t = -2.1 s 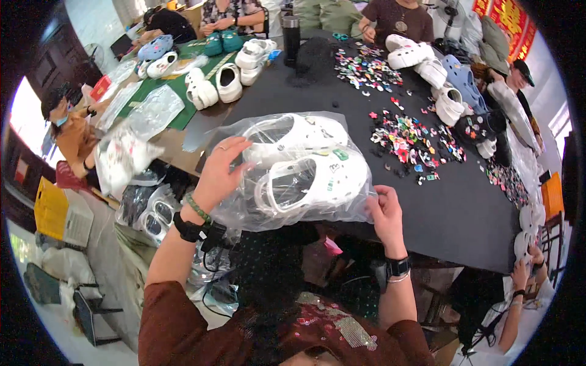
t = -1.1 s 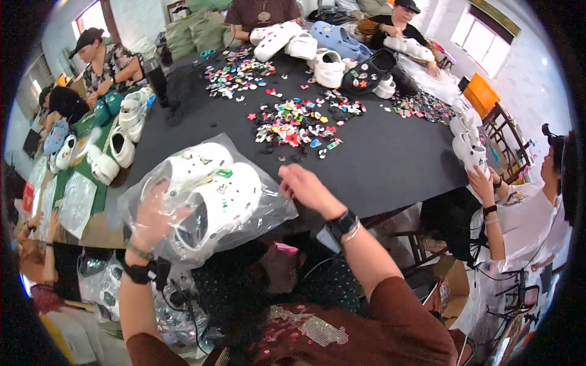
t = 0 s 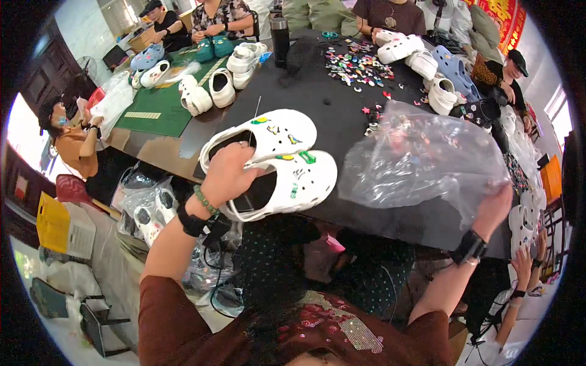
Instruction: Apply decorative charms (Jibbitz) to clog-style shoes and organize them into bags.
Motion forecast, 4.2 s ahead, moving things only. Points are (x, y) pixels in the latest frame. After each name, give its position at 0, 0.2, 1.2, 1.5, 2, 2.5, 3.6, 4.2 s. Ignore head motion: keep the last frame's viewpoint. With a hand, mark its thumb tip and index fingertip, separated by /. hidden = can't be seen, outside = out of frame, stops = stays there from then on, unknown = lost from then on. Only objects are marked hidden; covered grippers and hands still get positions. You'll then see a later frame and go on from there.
white clog with green golf charms: (284, 185) (304, 171) (311, 172) (311, 172) (311, 172) (323, 171) (319, 174) (319, 175)
white clog with yellow and green charms: (266, 137) (279, 128) (285, 141) stops
clear plastic bag: (423, 160) (477, 162) (205, 148) (159, 89) (139, 150) stops
left hand: (262, 171)/(250, 163) (284, 159)/(275, 150) (172, 179)/(173, 160) (126, 109)/(131, 100) (229, 135)/(237, 130) (306, 147)/(324, 153) (321, 177)/(325, 171) (324, 175)/(328, 168)
right hand: (498, 185)/(505, 178) (531, 207)/(535, 203) (292, 249)/(286, 236) (350, 205)/(350, 199) (355, 203)/(356, 196) (353, 202)/(354, 196) (356, 198)/(358, 191) (378, 165)/(387, 159)

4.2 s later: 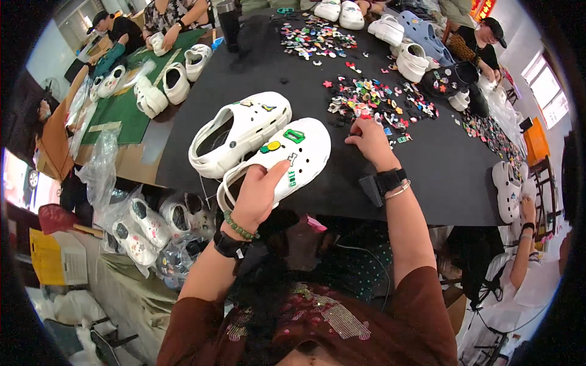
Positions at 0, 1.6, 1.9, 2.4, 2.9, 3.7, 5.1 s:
white clog with green golf charms: (282, 162) (274, 169) (275, 170) (280, 162) (275, 160) (266, 171) (266, 171)
white clog with yellow and green charms: (241, 131) (241, 131) (241, 131) (241, 131) (240, 124) (251, 123) (233, 129)
left hand: (286, 163)/(290, 153) (294, 180)/(299, 163) (296, 183)/(299, 164) (284, 156)/(290, 151) (203, 159)/(208, 146) (249, 111)/(252, 116) (254, 141)/(256, 136)
right hand: (347, 140)/(356, 133) (313, 166)/(313, 115) (315, 167)/(312, 119) (312, 148)/(321, 125) (318, 159)/(323, 137) (372, 126)/(372, 118) (264, 123)/(263, 114)

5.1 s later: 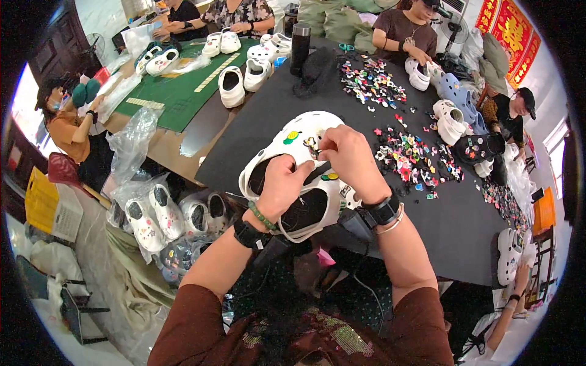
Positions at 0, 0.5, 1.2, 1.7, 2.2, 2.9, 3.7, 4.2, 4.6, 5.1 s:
white clog with green golf charms: (316, 203) (316, 203) (316, 203) (323, 193) (320, 177) (223, 102) (234, 71) (220, 64) stops
white clog with yellow and green charms: (288, 151) (284, 152) (293, 148) (283, 144) (280, 145) (198, 90) (217, 60) hidden hidden hidden
left hand: (307, 168)/(309, 164) (305, 169)/(308, 168) (313, 156)/(305, 160) (300, 184)/(277, 154) (288, 183)/(276, 175) (204, 98)/(199, 99) (237, 68)/(233, 62) (301, 184)/(300, 170) (300, 193)/(299, 185) (363, 179)/(374, 154)
right hand: (324, 155)/(326, 146) (323, 152)/(319, 125) (335, 150)/(337, 146) (354, 180)/(358, 174) (377, 204)/(379, 202) (374, 214)/(377, 210) (376, 222)/(378, 216) (374, 211)/(377, 207) (367, 210)/(370, 208) (367, 209)/(370, 206)

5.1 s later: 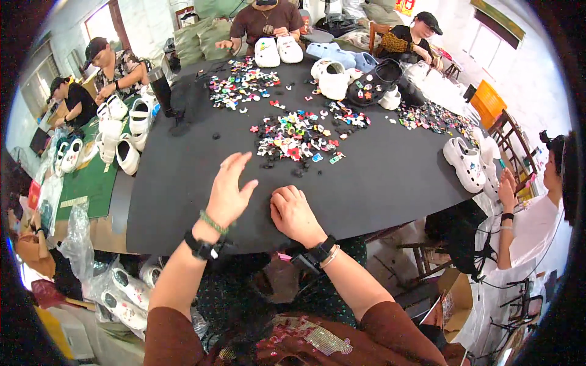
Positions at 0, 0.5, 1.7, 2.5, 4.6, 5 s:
bagged pair of black clogs: hidden hidden (187, 314) hidden (217, 211) (225, 209)
bagged pair of teal clogs: hidden hidden (197, 343) (197, 343) hidden (209, 337)
left hand: (252, 182)/(248, 155) (154, 242)/(145, 230) (147, 316)/(148, 318) unknown
right hand: (275, 206)/(276, 202) (278, 206)/(279, 205) (292, 195)/(291, 191) (290, 192)/(289, 185) (281, 207)/(277, 197) (287, 205)/(285, 195)

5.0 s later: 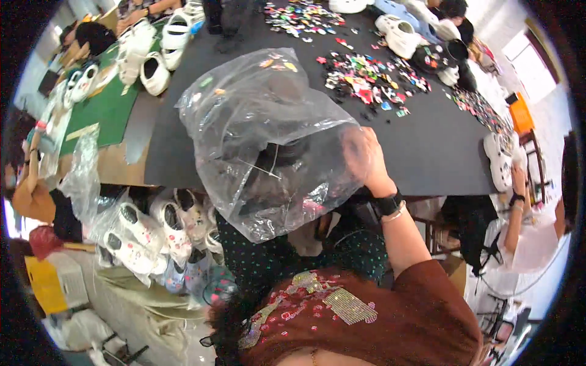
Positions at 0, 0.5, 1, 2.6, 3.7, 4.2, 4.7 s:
bagged pair of black clogs: (270, 142) (255, 144) (254, 132) (494, 72) (492, 89) hidden hidden
bagged pair of teal clogs: (215, 285) (123, 261) (127, 193) (506, 65) hidden hidden hidden
left hand: (206, 281)/(197, 283) (119, 290)/(131, 289) (136, 244)/(159, 253) (310, 181)/(306, 182) (333, 170)/(325, 168) (271, 171)/(267, 168) (132, 250)/(124, 266)
right hand: (344, 147)/(344, 136) (332, 155)/(354, 93) (290, 100)/(288, 77) (502, 60)/(504, 62) (462, 93)/(466, 82) (353, 137)/(350, 118) (338, 140)/(337, 128)

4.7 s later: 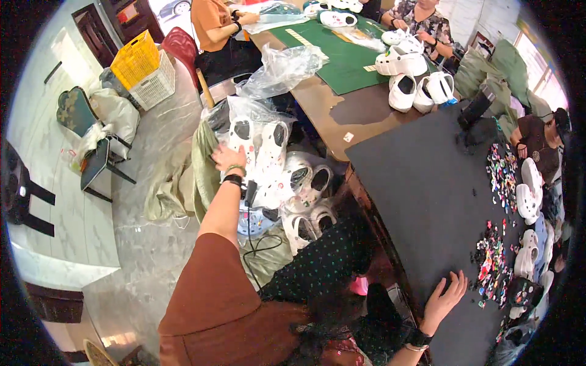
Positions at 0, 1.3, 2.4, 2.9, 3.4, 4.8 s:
bagged pair of white clogs with pink charms: (256, 142) (253, 138) (436, 246) (423, 243) (422, 243) (432, 240)
left hand: (243, 148)/(221, 145) (244, 150)/(238, 154) (417, 152)/(427, 142) (386, 170)/(377, 143) (366, 204)/(359, 192) (378, 207)/(381, 211)
right hand: (446, 281)/(454, 274) (448, 280)/(455, 273) (452, 288)/(458, 282) (450, 283)/(453, 280) (421, 294)/(444, 271) (446, 264)/(454, 254)

